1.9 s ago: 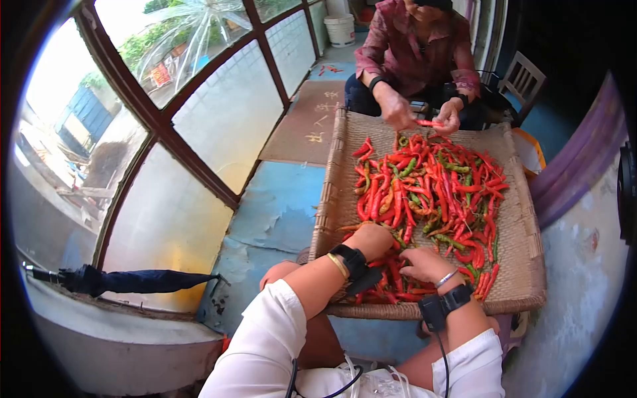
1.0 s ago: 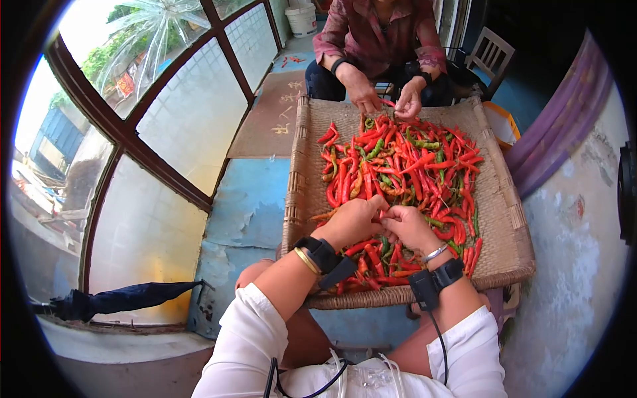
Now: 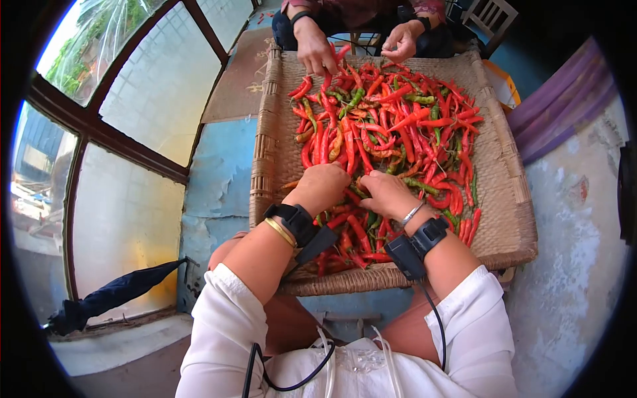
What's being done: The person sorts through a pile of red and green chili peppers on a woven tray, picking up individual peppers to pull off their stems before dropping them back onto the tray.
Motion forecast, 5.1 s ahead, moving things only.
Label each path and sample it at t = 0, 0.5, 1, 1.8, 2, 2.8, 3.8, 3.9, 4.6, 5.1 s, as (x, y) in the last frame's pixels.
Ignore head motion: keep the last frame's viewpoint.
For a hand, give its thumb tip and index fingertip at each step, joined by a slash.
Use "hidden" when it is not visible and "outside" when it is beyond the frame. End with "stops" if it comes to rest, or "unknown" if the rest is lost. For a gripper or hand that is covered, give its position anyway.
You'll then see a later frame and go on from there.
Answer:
red chili pepper: hidden hidden hidden (383, 165) (363, 166) hidden hidden hidden hidden hidden
left hand: (339, 195)/(339, 187) (353, 180)/(351, 173) (336, 192)/(333, 188) (372, 176)/(369, 174) (365, 154)/(367, 167) (359, 150)/(357, 148) (369, 160)/(369, 158) (364, 158)/(364, 162) (367, 188)/(363, 180) (366, 205)/(365, 188)
right hand: (361, 204)/(366, 191) (372, 179)/(372, 169) (397, 149)/(397, 156) (395, 155)/(393, 152) (369, 177)/(366, 173) (406, 140)/(406, 146) (379, 178)/(375, 169) (379, 177)/(375, 167) (392, 153)/(391, 139) (395, 181)/(396, 179)

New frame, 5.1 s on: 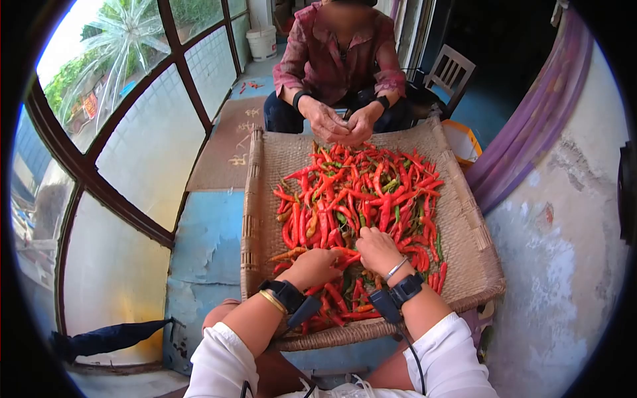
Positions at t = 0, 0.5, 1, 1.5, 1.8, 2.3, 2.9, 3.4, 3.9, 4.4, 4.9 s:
red chili pepper: (348, 255) (360, 243) hidden hidden hidden hidden hidden hidden hidden hidden hidden
left hand: (340, 273)/(339, 258) (353, 259)/(348, 260) (325, 222)/(326, 217) (341, 243)/(342, 238) (342, 247)/(344, 243) (337, 247)/(337, 242) (341, 250)/(342, 244) (341, 249)/(341, 237) (343, 242)/(341, 241) (344, 250)/(342, 246) (353, 260)/(356, 238)
right hand: (364, 251)/(365, 249) (370, 226)/(365, 231) (387, 214)/(393, 196) (384, 226)/(387, 207) (368, 238)/(367, 227) (356, 240)/(361, 235) (357, 234)/(368, 206) (374, 235)/(377, 228) (391, 221)/(384, 222) (368, 250)/(374, 240) (365, 251)/(365, 249)

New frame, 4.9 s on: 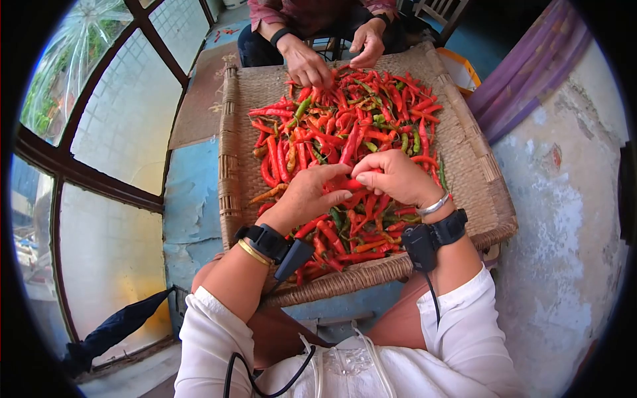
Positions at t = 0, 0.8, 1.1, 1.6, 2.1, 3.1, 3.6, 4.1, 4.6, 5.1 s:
green chili pepper: hidden (359, 182) (349, 171) (371, 141) (390, 114) stops
left hand: (345, 192)/(347, 166) (340, 193)/(340, 182) (346, 193)/(344, 185) (339, 191)/(338, 185) (346, 188)/(341, 173) (332, 173)/(336, 171) (333, 183)/(333, 171) (331, 178)/(327, 162) (335, 178)/(335, 173) (335, 180)/(333, 175)
right hand: (359, 180)/(358, 178) (372, 186)/(374, 177) (358, 168)/(352, 167) (375, 149)/(375, 142) (350, 158)/(344, 159) (397, 117)/(404, 100) (356, 164)/(344, 148) (356, 157)/(356, 153) (368, 132)/(365, 139) (373, 155)/(376, 148)

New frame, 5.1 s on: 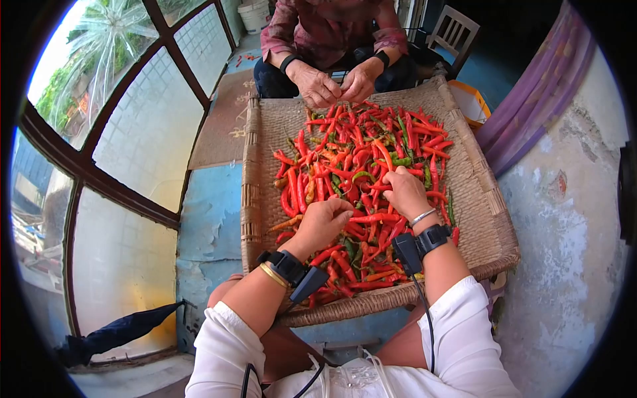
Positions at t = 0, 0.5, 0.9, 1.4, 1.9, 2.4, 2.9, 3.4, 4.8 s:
long red chili pepper: (381, 186) (366, 188) (372, 188) hidden hidden hidden hidden hidden hidden
long red chili pepper: hidden hidden hidden hidden hidden hidden (375, 203) (356, 198) (348, 190)
left hand: (350, 214)/(348, 209) (358, 213)/(356, 199) (353, 217)/(353, 209) (352, 221)/(351, 214) (352, 221)/(351, 210) (354, 213)/(350, 206) (302, 161)/(310, 165) (362, 219)/(363, 227) (356, 216)/(356, 222)
right hand: (386, 191)/(388, 184) (365, 182)/(365, 186) (380, 170)/(379, 177) (375, 220)/(375, 210) (361, 209)/(363, 202) (351, 196)/(348, 201) (365, 181)/(362, 190) (357, 184)/(356, 200) (351, 197)/(352, 206)

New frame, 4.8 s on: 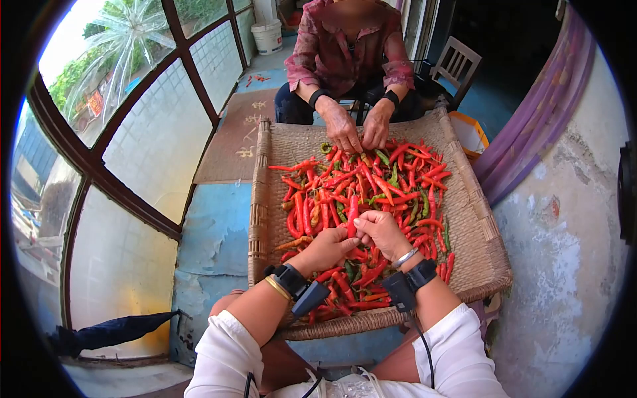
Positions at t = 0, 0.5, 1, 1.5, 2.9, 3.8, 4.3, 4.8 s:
red chili pepper: hidden hidden (349, 251) (340, 230) (355, 255) hidden hidden hidden
left hand: (359, 239)/(357, 245) (328, 205)/(328, 213) (343, 260)/(343, 253) (327, 230)/(326, 226) (343, 254)/(341, 250) (331, 268)/(330, 256) (334, 258)/(336, 253) (338, 234)/(338, 234)
right hand: (355, 222)/(355, 230) (359, 227)/(359, 221) (353, 262)/(356, 253) (349, 237)/(351, 242) (356, 268)/(362, 256) (349, 259)/(352, 255) (350, 257)/(352, 250) (350, 248)/(348, 238)

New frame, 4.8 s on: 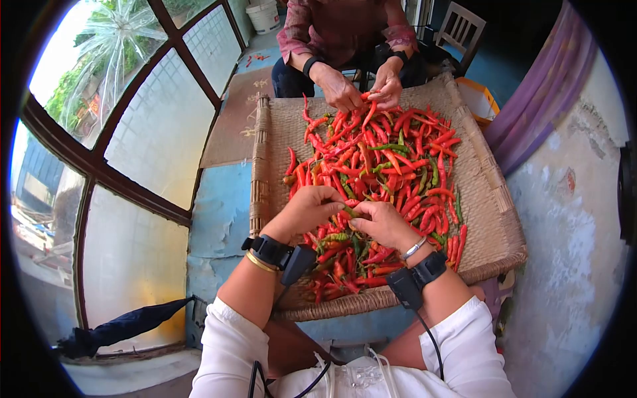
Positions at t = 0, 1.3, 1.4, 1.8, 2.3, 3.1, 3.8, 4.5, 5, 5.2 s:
pale green chili pepper: (349, 211) (354, 214) (351, 210) (333, 155) hidden hidden hidden hidden hidden hidden
orange-red chili pepper: hidden hidden hidden hidden hidden hidden hidden hidden (350, 183) (337, 163)
left hand: (339, 207)/(340, 207) (349, 224)/(348, 216) (346, 223)/(343, 218) (328, 179)/(332, 189) (343, 228)/(345, 219) (318, 176)/(318, 176) (340, 231)/(335, 226) (316, 174)/(311, 156) (336, 202)/(334, 209) (305, 160)/(311, 159)
right hand: (354, 221)/(352, 211) (353, 220)/(355, 214) (357, 210)/(357, 208) (368, 194)/(365, 187) (365, 232)/(368, 223) (373, 204)/(377, 202) (376, 225)/(372, 221) (367, 214)/(362, 219) (396, 173)/(383, 179) (378, 186)/(373, 190)

